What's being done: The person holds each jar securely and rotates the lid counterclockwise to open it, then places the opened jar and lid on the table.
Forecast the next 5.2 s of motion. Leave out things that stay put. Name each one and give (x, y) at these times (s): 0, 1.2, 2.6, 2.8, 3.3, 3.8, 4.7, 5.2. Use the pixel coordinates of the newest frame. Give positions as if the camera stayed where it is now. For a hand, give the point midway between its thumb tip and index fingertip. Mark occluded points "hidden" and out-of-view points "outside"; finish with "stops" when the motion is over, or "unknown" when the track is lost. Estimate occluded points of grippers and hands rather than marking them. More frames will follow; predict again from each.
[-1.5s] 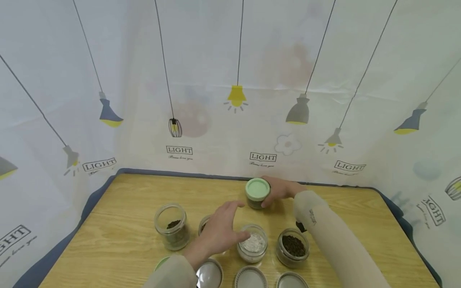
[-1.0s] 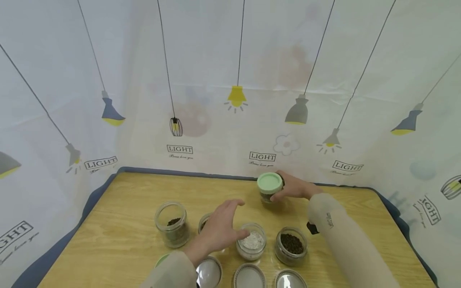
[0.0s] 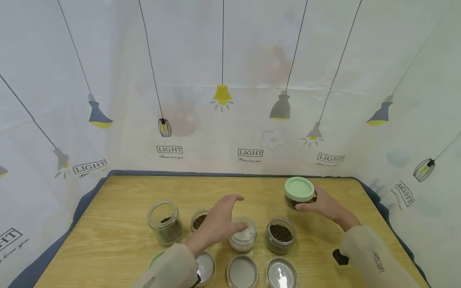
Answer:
small glass jar of dark spice: (298, 200) (311, 220) (308, 227) (299, 232) (289, 239) (287, 238) (287, 239) (286, 243)
light green jar lid: (299, 188) (310, 211) (306, 219) (297, 224) (286, 233) (284, 233) (283, 234) (284, 237)
left hand: (245, 206) (314, 209) (313, 214) (305, 220) (293, 231) (290, 230) (293, 233) (292, 235)
right hand: (294, 191) (303, 209) (298, 217) (291, 223) (280, 230) (277, 229) (277, 228) (278, 235)

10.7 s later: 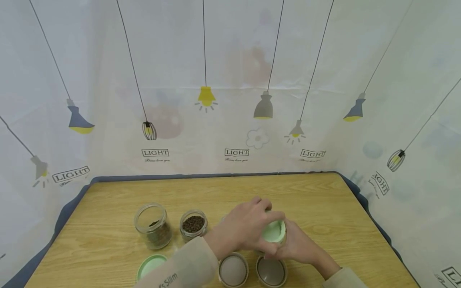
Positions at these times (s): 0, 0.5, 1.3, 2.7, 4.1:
small glass jar of dark spice: (272, 238) (274, 235) (296, 215) (305, 217) (299, 226)
light green jar lid: (271, 229) (274, 217) (273, 230) (301, 276) (302, 269)
left hand: (279, 229) (283, 215) (283, 228) (300, 270) (287, 272)
right hand: (263, 231) (267, 226) (287, 210) (299, 210) (293, 220)

